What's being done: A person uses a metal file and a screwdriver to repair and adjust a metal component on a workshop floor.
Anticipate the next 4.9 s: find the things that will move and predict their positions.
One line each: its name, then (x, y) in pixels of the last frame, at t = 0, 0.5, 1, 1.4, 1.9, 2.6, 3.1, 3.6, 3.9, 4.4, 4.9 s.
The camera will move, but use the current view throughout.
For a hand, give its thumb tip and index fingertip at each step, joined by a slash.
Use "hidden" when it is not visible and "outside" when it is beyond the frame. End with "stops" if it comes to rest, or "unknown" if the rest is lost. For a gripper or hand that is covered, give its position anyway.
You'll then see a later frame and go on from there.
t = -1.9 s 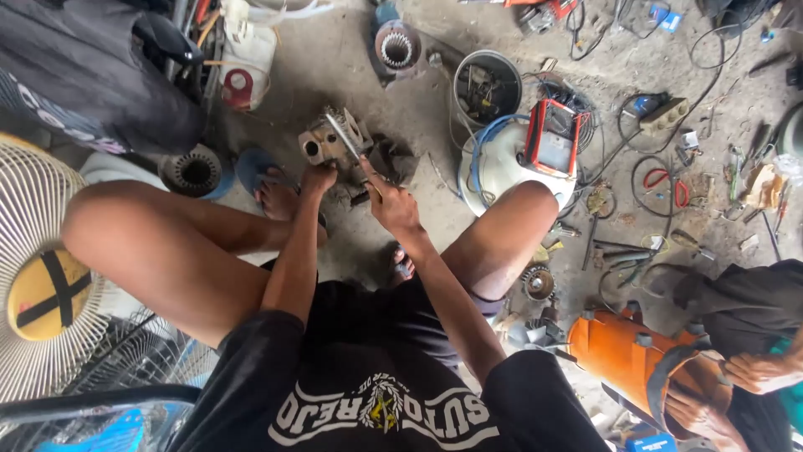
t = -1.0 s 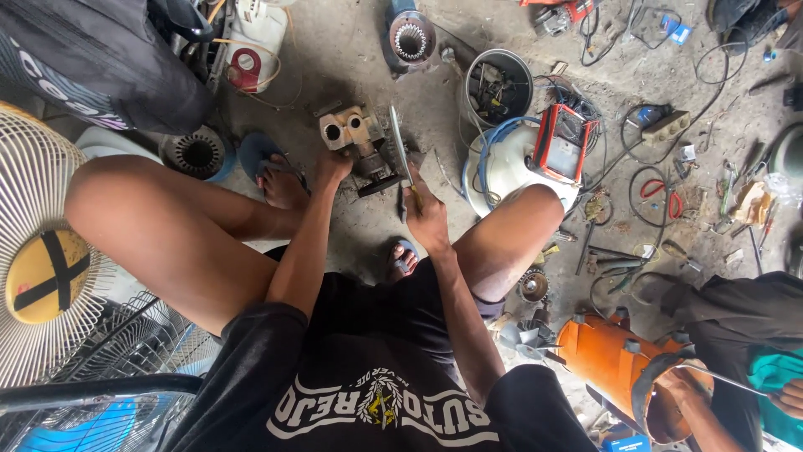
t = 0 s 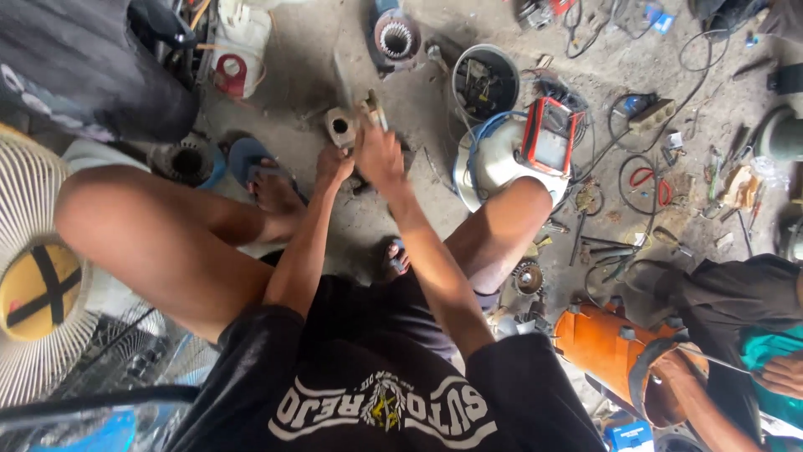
yellow-handled wire brush: (350, 98) (345, 103) (346, 100) (342, 87) (340, 86) (353, 116) (358, 114) (355, 110) (342, 73) (353, 87) (335, 82)
right hand: (357, 132)/(356, 115) (354, 135)/(353, 114) (357, 133)/(358, 111) (355, 122)/(349, 96) (344, 120)/(354, 111) (367, 152)/(364, 134) (373, 148)/(367, 120) (369, 145)/(357, 114) (360, 113)/(348, 81) (364, 118)/(354, 96) (348, 121)/(341, 92)

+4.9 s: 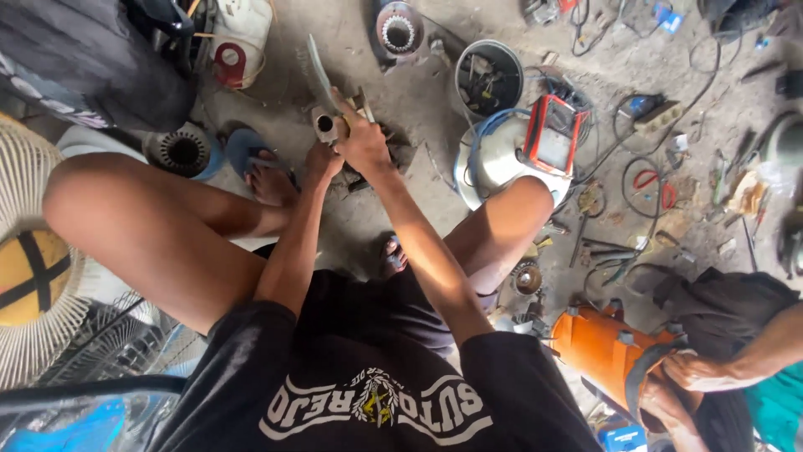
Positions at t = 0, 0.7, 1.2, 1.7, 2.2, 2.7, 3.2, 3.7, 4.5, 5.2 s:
yellow-handled wire brush: (326, 82) (323, 105) (327, 104) (334, 109) (344, 94) (355, 91) (343, 68) (354, 58) (436, 130) (450, 134)
dirty gray-brown rag: (399, 149) (399, 149) (399, 149) (399, 149) (399, 149) (399, 149) (399, 149) (399, 149) (399, 149) (414, 123)
right hand: (340, 120)/(333, 92) (353, 143)/(344, 111) (357, 146)/(349, 118) (360, 152)/(356, 122) (357, 144)/(350, 115) (362, 126)/(355, 102) (351, 113)/(354, 87) (358, 89)/(357, 60) (428, 169)/(437, 146) (413, 125)/(418, 128)

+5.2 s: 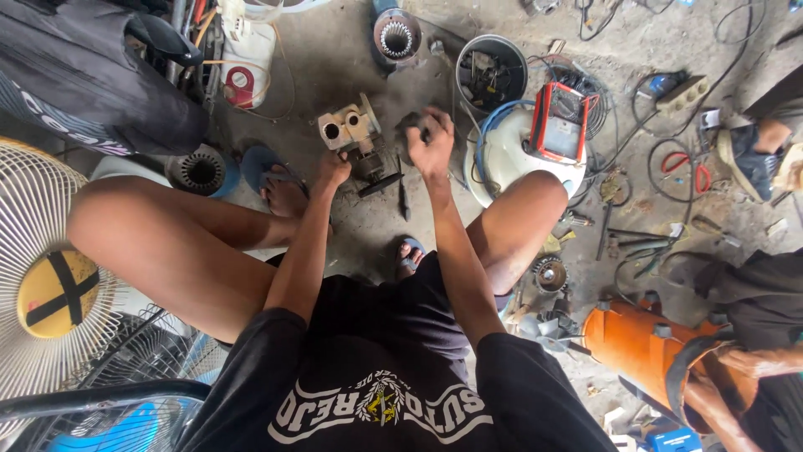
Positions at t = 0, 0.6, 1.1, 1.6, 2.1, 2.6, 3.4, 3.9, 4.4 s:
metal pump housing assembly: (355, 139) (354, 137) (358, 139) (346, 132) (349, 136) (354, 122) stops
dirty gray-brown rag: (414, 127) (359, 106) (374, 118) (363, 111) (404, 171) (410, 187) (427, 192) (431, 186) (430, 182)
left hand: (341, 149)/(341, 152) (347, 153)/(334, 154) (349, 152)/(333, 148) (348, 150)/(334, 147) (340, 149)/(334, 160) (341, 135)/(334, 145) (337, 127)/(332, 128) (344, 126)/(342, 133) (346, 131)/(339, 135)
right hand: (412, 129)/(417, 131) (342, 121)/(347, 118) (389, 93)/(393, 93) (336, 143)/(343, 126) (403, 171)/(412, 170) (395, 155)/(413, 162) (400, 152)/(402, 153) (420, 140)/(403, 159) (406, 159)/(405, 155)

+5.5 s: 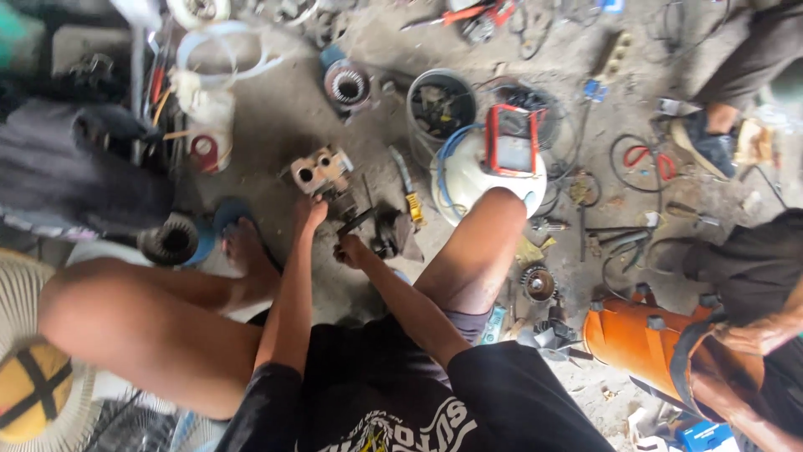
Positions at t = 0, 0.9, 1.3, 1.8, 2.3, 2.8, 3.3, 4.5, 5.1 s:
metal pump housing assembly: (329, 182) (319, 174) (316, 186) (305, 201) (332, 199) (335, 195) (333, 195) (335, 194) (328, 190)
left hand: (321, 203)/(318, 199) (306, 190)/(305, 203) (309, 206)/(291, 208) (288, 217)/(287, 217) (312, 168)/(293, 159) (315, 177)/(306, 168) (313, 177)/(309, 170) (316, 176)/(309, 170) (308, 167)/(299, 161)
right hand: (342, 237)/(338, 243) (358, 190)/(362, 182) (306, 171)/(322, 143) (300, 188)/(313, 155) (334, 182)/(350, 162) (334, 182)/(350, 163) (387, 195)/(385, 190) (391, 219)/(381, 224) (370, 217)/(383, 223)

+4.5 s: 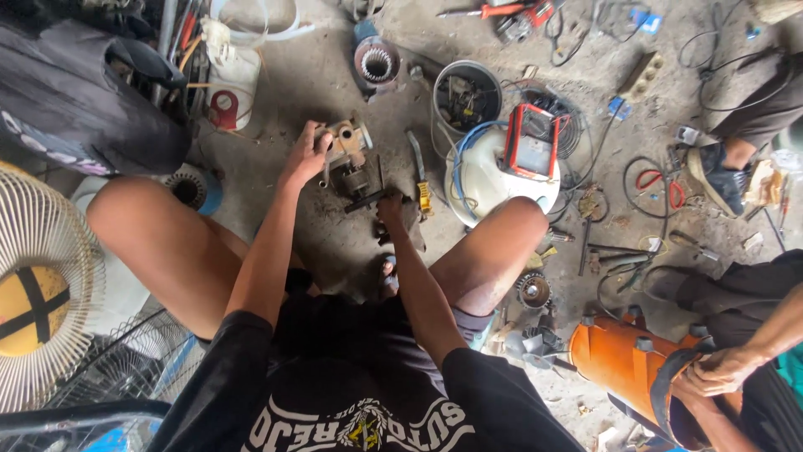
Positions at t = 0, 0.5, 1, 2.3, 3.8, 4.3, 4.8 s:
yellow-handled wire brush: (419, 172) (419, 172) (419, 172) (404, 155) (380, 122) (400, 125) (390, 120)
metal pump housing assembly: (348, 157) (349, 155) (356, 154) (369, 163) (366, 157) (378, 139) (362, 135)
left hand: (331, 135)/(323, 127) (323, 124)/(313, 116) (317, 122)/(307, 114) (323, 128)/(326, 113) (344, 122)/(320, 96) (328, 106)/(294, 92) (314, 105)/(291, 100)
right hand: (396, 192)/(386, 196) (380, 185)/(391, 194) (544, 89)/(541, 56) (396, 179)/(412, 170) (364, 145)/(384, 163) (372, 141)/(388, 161) (366, 143)/(391, 151)

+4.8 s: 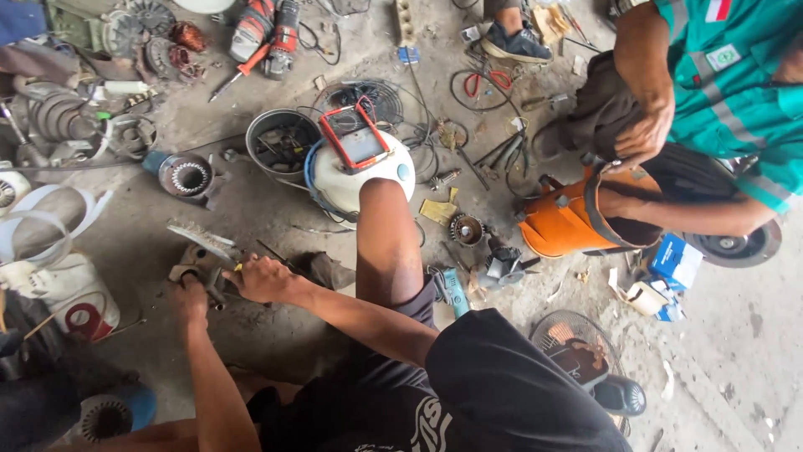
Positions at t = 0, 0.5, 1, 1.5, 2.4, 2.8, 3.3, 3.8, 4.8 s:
yellow-handled wire brush: (213, 247) (223, 241) (220, 249) (226, 251) (193, 240) (213, 245) (215, 249) (214, 253) (216, 256)
left hand: (185, 269)/(171, 277) (194, 273)/(190, 285) (199, 270)/(183, 297) (171, 274)/(164, 282) (180, 277)/(185, 281) (157, 292)/(156, 297) (185, 280)/(177, 283) (191, 273)/(183, 277) (179, 281)/(171, 292)
right hand: (226, 272)/(255, 262) (236, 260)/(261, 252) (236, 270)/(260, 268) (240, 272)/(263, 287) (216, 260)/(237, 261) (226, 267)/(253, 271) (222, 270)/(247, 265) (222, 272)/(245, 275) (240, 267)/(242, 281)

